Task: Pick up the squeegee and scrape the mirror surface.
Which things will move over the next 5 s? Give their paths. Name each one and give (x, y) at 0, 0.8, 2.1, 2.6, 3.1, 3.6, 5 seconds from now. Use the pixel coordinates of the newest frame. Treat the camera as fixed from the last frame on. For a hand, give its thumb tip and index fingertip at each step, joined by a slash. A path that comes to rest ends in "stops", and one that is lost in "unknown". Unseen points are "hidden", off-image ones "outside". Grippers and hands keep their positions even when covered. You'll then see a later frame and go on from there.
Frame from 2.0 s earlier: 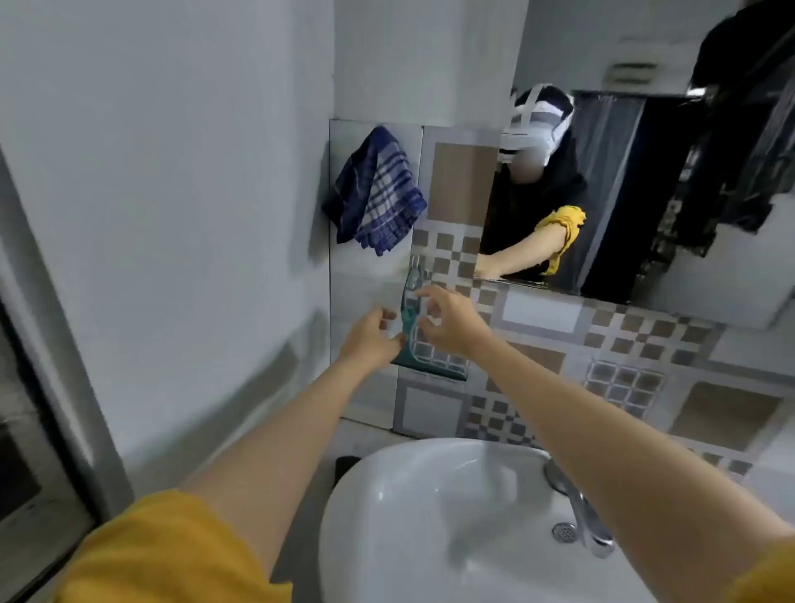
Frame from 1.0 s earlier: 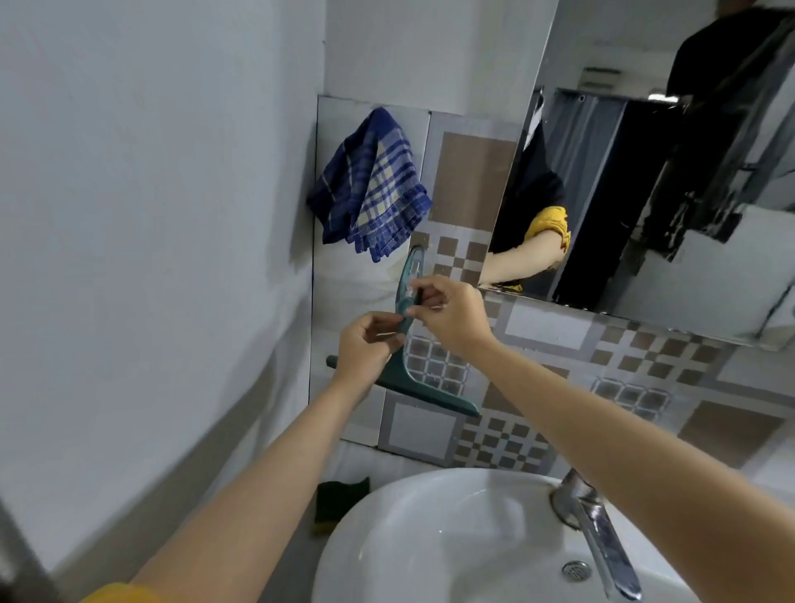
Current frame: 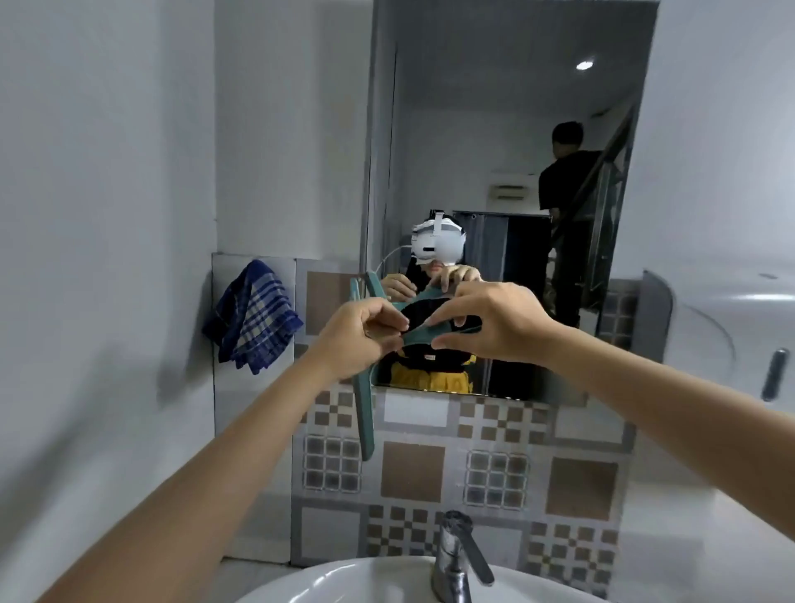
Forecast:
teal squeegee: (388, 342) (402, 65) (501, 60) (607, 71) (623, 92) (556, 133) (444, 165)
left hand: (404, 345)/(409, 325) (362, 273)/(355, 204) (368, 280)/(368, 207) (366, 283)/(367, 208) (367, 283)/(367, 210) (368, 281)/(363, 209) (368, 299)/(359, 237)
right hand: (433, 344)/(426, 321) (439, 52)/(432, 36) (544, 57)/(542, 41) (657, 73)/(660, 63) (658, 115)/(669, 111) (547, 140)/(558, 145) (472, 196)/(482, 180)

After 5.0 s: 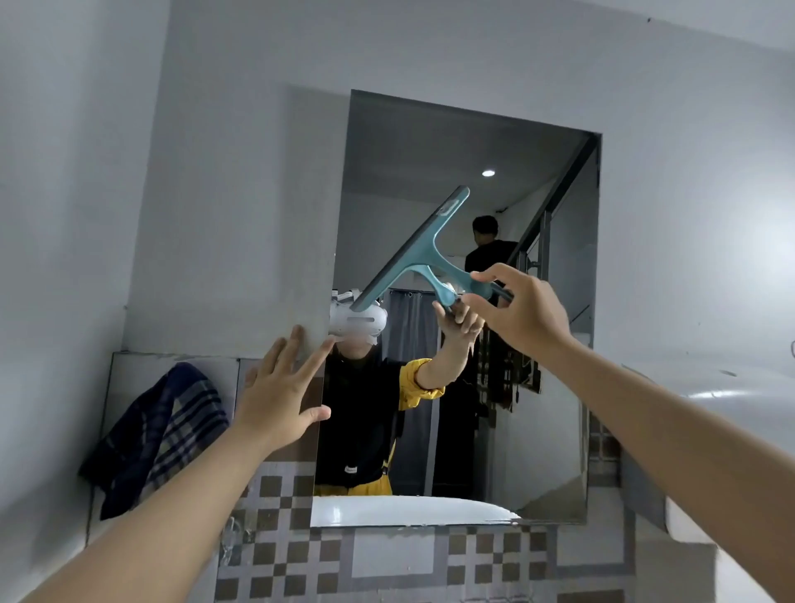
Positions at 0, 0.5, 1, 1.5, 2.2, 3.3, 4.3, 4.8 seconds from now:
teal squeegee: (435, 259) (512, 268) (565, 290) (551, 322) (436, 338) (405, 333) (539, 372) (555, 402)
left hand: (333, 409)/(327, 333) (333, 408)/(329, 333) (332, 406)/(326, 332) (333, 404)/(327, 331) (324, 464)/(323, 372) stops
right hand: (466, 293)/(474, 276) (547, 303)/(553, 287) (592, 330)/(600, 325) (549, 348)/(560, 356) (413, 359)/(422, 372) (426, 384)/(440, 366) (573, 423)/(582, 402) (575, 457)/(586, 449)

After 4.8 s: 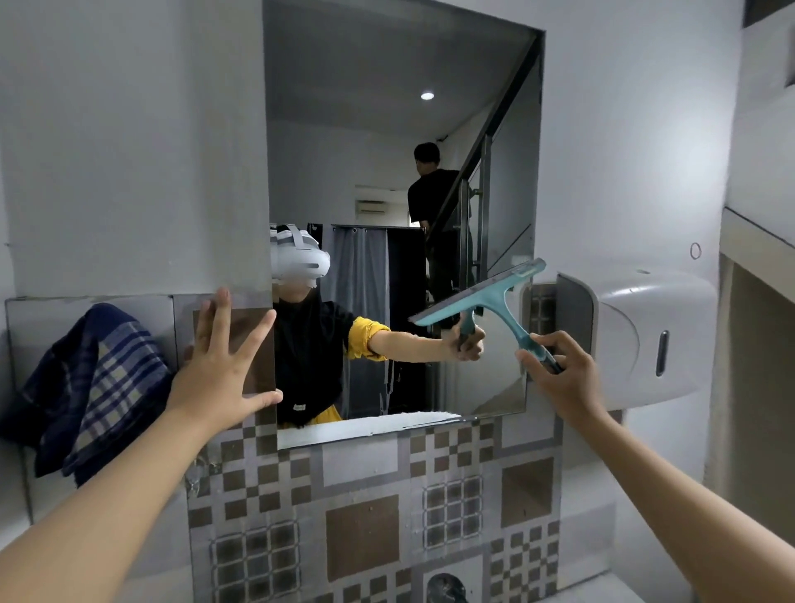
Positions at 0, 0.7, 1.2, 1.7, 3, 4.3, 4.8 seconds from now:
teal squeegee: (502, 310) (470, 330) (375, 337) (341, 362) (432, 366) (493, 423) (459, 431)
left hand: (282, 398)/(270, 308) (283, 404)/(273, 332) (286, 428)/(272, 347) (285, 439)/(268, 366) (285, 444)/(272, 389) (280, 447)/(269, 388) (278, 447)/(270, 388)
right hand: (519, 356)/(529, 347) (458, 344)/(465, 356) (348, 369)/(363, 375) (328, 416)/(348, 413) (464, 418)/(472, 392) (494, 464)/(504, 474) (450, 465)/(458, 472)

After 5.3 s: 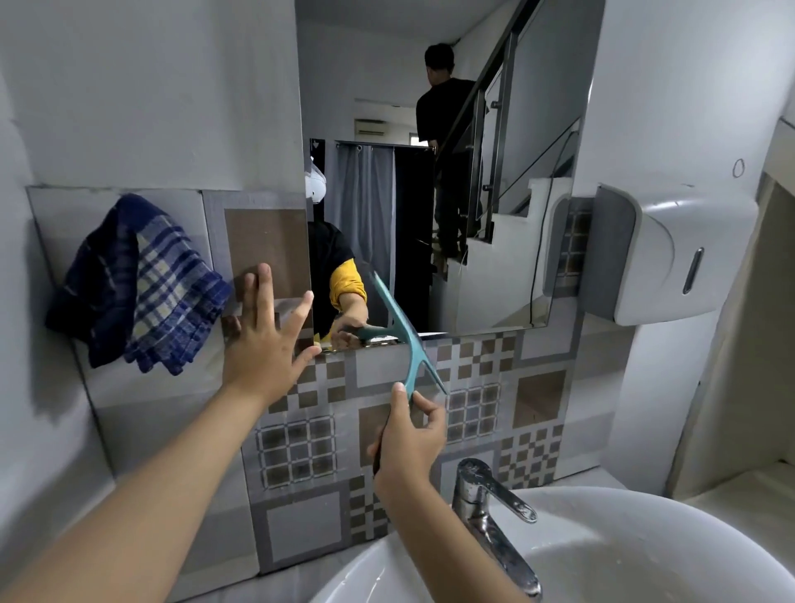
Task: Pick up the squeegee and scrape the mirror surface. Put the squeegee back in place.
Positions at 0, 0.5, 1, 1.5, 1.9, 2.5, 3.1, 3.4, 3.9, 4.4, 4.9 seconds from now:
teal squeegee: (415, 356) (381, 370) (389, 376) (383, 390) (359, 440) (303, 476) (241, 473) (248, 461) (255, 479) (258, 456) (258, 456)
blue plaid cloth: (139, 283) (139, 283) (139, 283) (139, 283) (139, 283) (139, 283) (139, 283) (139, 283) (139, 283) (139, 283) (157, 295)
left hand: (316, 347)/(303, 292) (283, 362)/(280, 290) (279, 364)/(279, 291) (343, 376)/(339, 324) (378, 469)/(391, 459) (313, 486)/(320, 446) (233, 474)/(220, 438) (237, 460)/(226, 425) (244, 484)/(234, 447) (104, 353)/(85, 327) (103, 236)/(116, 223)
right hand: (396, 386)/(405, 396) (356, 416)/(366, 425) (378, 419)/(391, 426) (398, 446)/(412, 430) (440, 496)/(425, 453) (349, 391)/(363, 346) (226, 398)/(240, 345) (233, 387)/(240, 337) (240, 410)/(249, 363) (201, 259)/(202, 239) (119, 211)/(128, 185)

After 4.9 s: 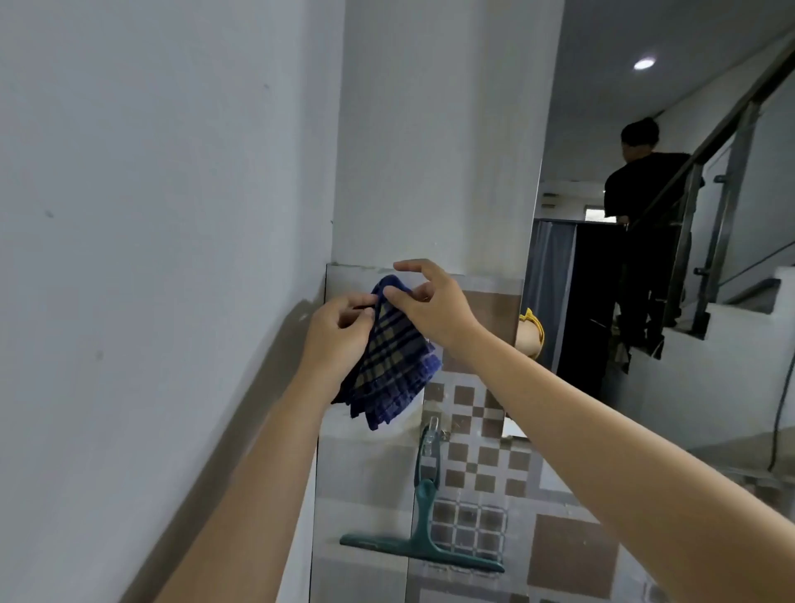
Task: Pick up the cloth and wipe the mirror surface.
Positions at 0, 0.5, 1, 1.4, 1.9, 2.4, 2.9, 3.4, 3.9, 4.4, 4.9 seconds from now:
blue plaid cloth: (388, 354) (417, 325) (538, 329) (696, 382) (765, 402) outside outside outside outside (553, 6) outside
left hand: (371, 306)/(380, 297) (388, 316)/(394, 299) (593, 389)/(533, 307) (754, 363)/(700, 314) outside outside outside/(729, 147) (601, 278)/(587, 140) (572, 287)/(571, 147) (572, 285)/(569, 148) (568, 293)/(561, 153)
right hand: (383, 288)/(391, 267) (412, 251)/(398, 229) (556, 242)/(549, 206) (751, 279)/(746, 242) outside outside outside outside outside (509, 65)/(495, 25) (633, 48)/(624, 6)

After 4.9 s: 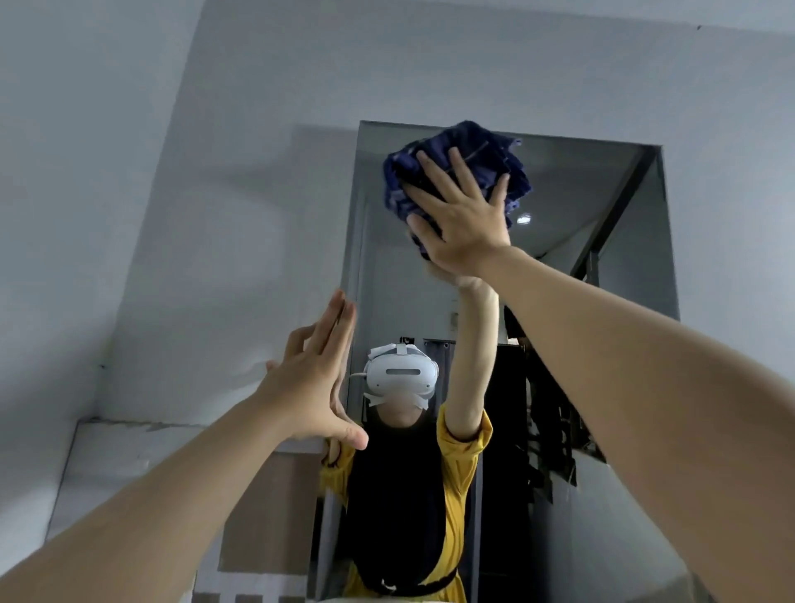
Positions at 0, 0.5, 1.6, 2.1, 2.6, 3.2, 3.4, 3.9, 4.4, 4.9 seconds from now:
blue plaid cloth: (455, 182) (663, 242) (389, 267) (524, 280) (688, 327) (493, 340) (420, 342) (490, 371) (658, 443) (448, 441)
left hand: (369, 451)/(349, 298) (375, 445)/(353, 296) (330, 510)/(328, 403) (335, 508)/(329, 404) (339, 507)/(325, 404) (338, 513)/(328, 405) (327, 550)/(321, 434) (329, 562)/(319, 446) (330, 561)/(321, 445) (289, 588)/(308, 458)
right hand: (412, 213)/(403, 181) (604, 237)/(616, 205) (342, 312)/(334, 278) (469, 314)/(468, 277) (620, 326)/(636, 293) (422, 346)/(437, 309) (356, 371)/(360, 329) (430, 417)/(431, 374) (586, 444)/(604, 405) (386, 466)/(401, 416)

